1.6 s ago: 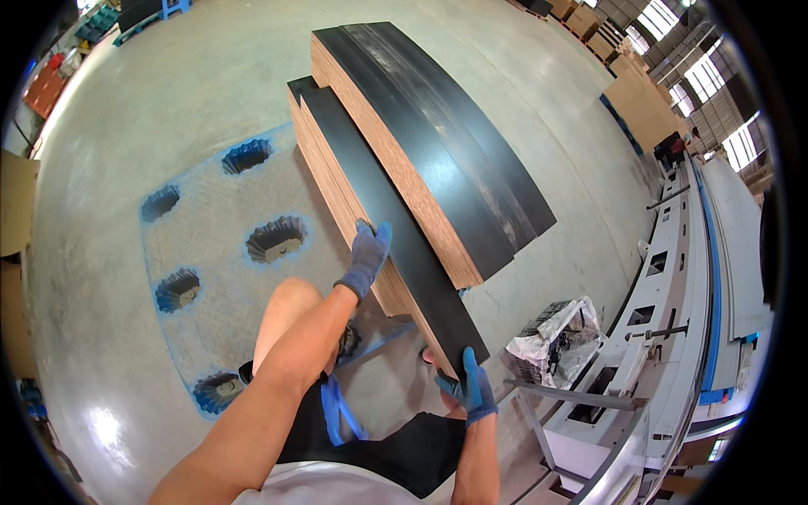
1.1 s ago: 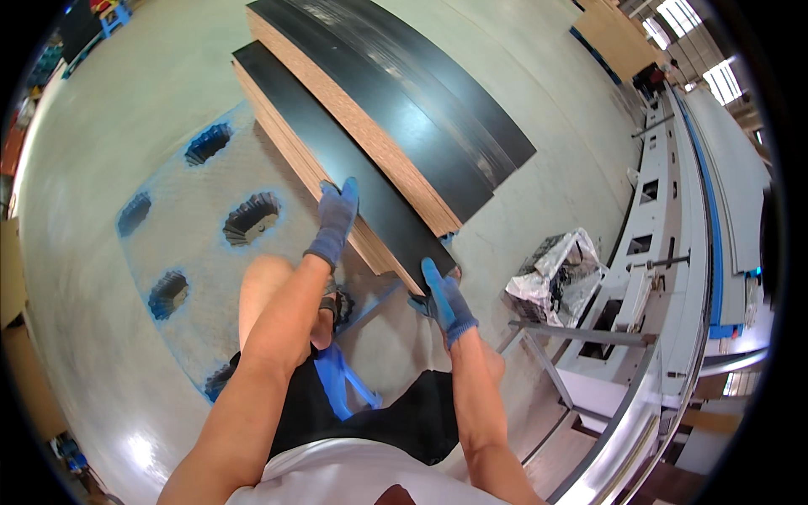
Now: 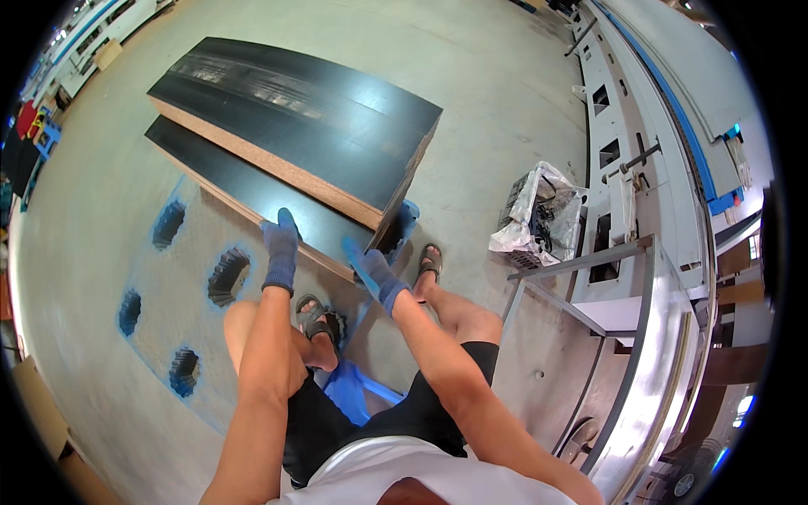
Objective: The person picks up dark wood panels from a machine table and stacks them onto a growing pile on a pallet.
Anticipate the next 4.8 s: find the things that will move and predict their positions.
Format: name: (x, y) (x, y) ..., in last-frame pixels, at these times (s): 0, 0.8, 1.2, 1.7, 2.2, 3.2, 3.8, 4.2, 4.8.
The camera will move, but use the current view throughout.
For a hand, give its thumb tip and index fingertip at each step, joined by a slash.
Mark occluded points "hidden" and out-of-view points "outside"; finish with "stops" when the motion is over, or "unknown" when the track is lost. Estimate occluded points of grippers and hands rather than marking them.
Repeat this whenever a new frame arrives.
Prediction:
left hand: (289, 206)/(272, 219) (295, 202)/(296, 211) (275, 190)/(267, 182) (340, 218)/(345, 206) (389, 296)/(390, 289) (389, 342)/(385, 335) (397, 346)/(394, 336) (389, 339)/(382, 334) (397, 342)/(390, 339)
right hand: (349, 242)/(357, 268) (535, 343)/(527, 335) (665, 366)/(669, 361) (638, 432)/(646, 431) (656, 438)/(663, 439) (633, 480)/(648, 475) outside (675, 415)/(668, 421) (672, 420)/(659, 430)

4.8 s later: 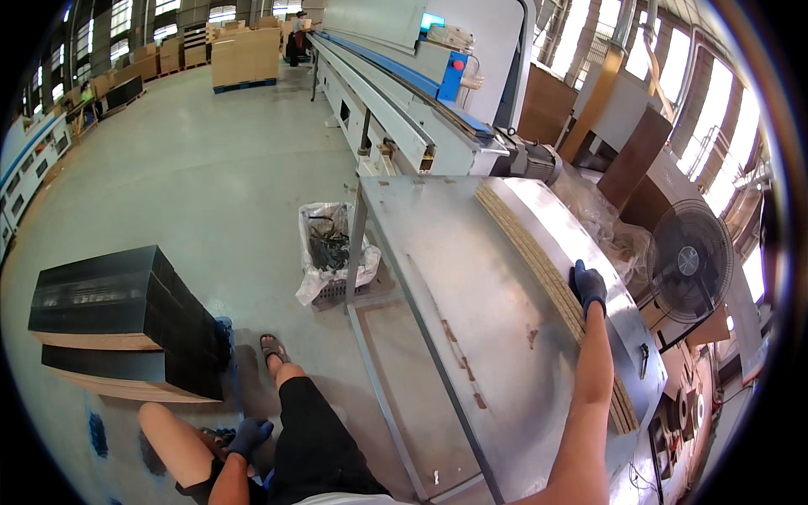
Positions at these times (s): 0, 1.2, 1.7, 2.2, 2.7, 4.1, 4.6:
bundle of dark wood panels: (574, 278) (464, 406) (448, 416) (483, 406) (464, 396) (334, 384) (136, 352)
left hand: (271, 423)/(268, 423) (299, 320)/(313, 330) (246, 371)/(264, 325) (327, 350)/(328, 282) (344, 360)/(340, 290) (261, 348)/(237, 300) (281, 393)/(285, 351)
right hand: (582, 260)/(585, 278) (522, 393)/(522, 398) (510, 427)/(522, 396) (533, 444)/(560, 396) (540, 447)/(564, 384) (479, 437)/(502, 394) (210, 406)/(203, 356)

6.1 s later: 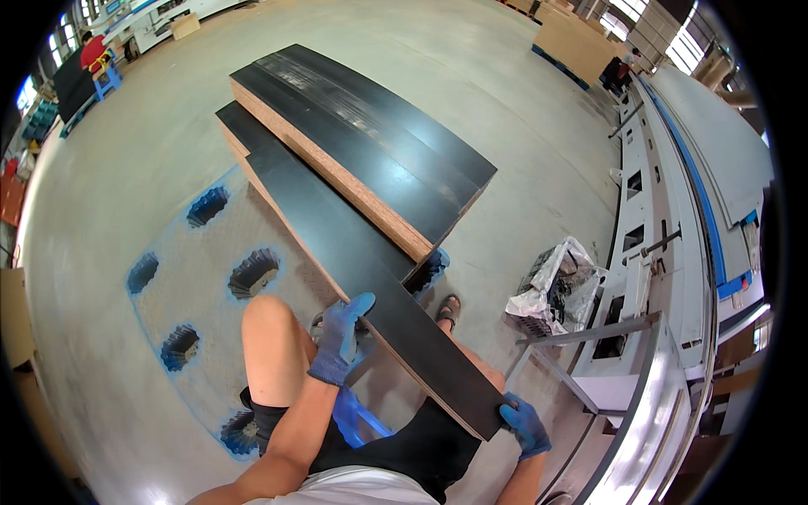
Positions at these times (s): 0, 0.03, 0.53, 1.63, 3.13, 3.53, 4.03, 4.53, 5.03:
bundle of dark wood panels: (366, 284) (367, 283) (371, 247) (356, 231) (304, 195) (308, 196) (314, 196) (309, 200) (304, 196)
left hand: (369, 298)/(369, 301) (369, 295)/(369, 298) (377, 247)/(365, 270) (361, 214)/(340, 229) (361, 217)/(330, 229) (357, 215)/(330, 228) (351, 211)/(321, 227) (352, 215)/(321, 226) (348, 211)/(314, 225)
right hand: (500, 409)/(494, 399) (499, 407)/(493, 397) (518, 352)/(509, 345) (520, 339)/(503, 344) (421, 252)/(413, 268) (406, 254)/(417, 253) (396, 262)/(405, 267) (399, 261)/(404, 261) (413, 295)/(403, 304)

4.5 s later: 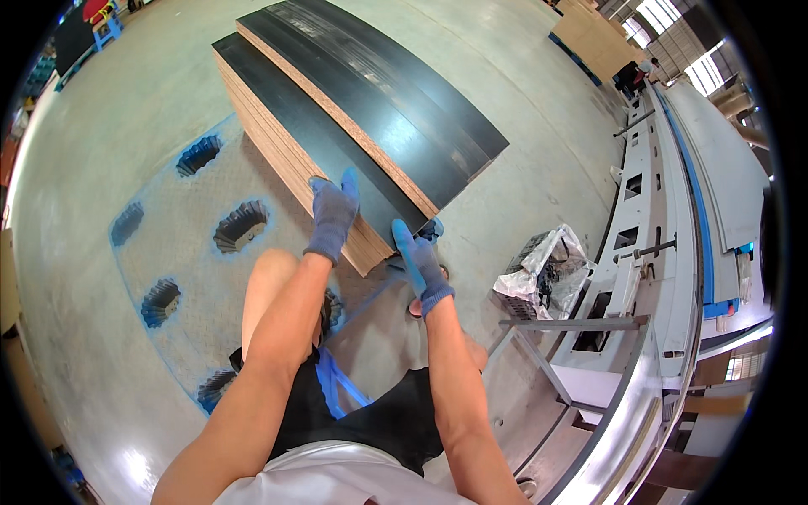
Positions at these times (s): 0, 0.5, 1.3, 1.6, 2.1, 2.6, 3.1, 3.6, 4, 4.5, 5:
bundle of dark wood panels: (309, 149) (305, 145) (341, 147) stops
left hand: (351, 171)/(317, 180) (347, 167)/(309, 179) (324, 166)/(314, 161) (348, 156)/(340, 130) (425, 275)/(433, 260) (399, 319)/(404, 311) unknown
right hand: (396, 224)/(400, 226) (408, 262)/(395, 270) (580, 410)/(592, 400) (576, 429)/(585, 425) (574, 426)/(582, 426) (572, 426)/(577, 430) stops

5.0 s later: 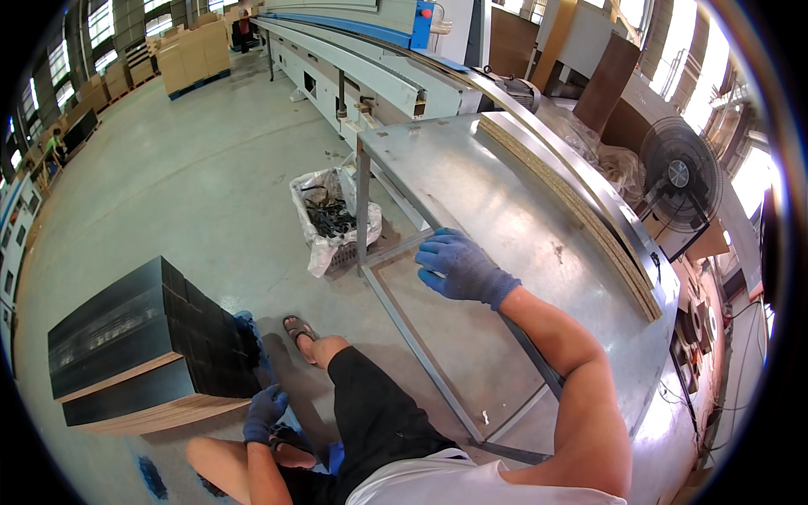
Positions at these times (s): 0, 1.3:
left hand: (286, 395)/(281, 385) (296, 414)/(291, 413)
right hand: (428, 271)/(433, 265) (570, 162)/(585, 157)

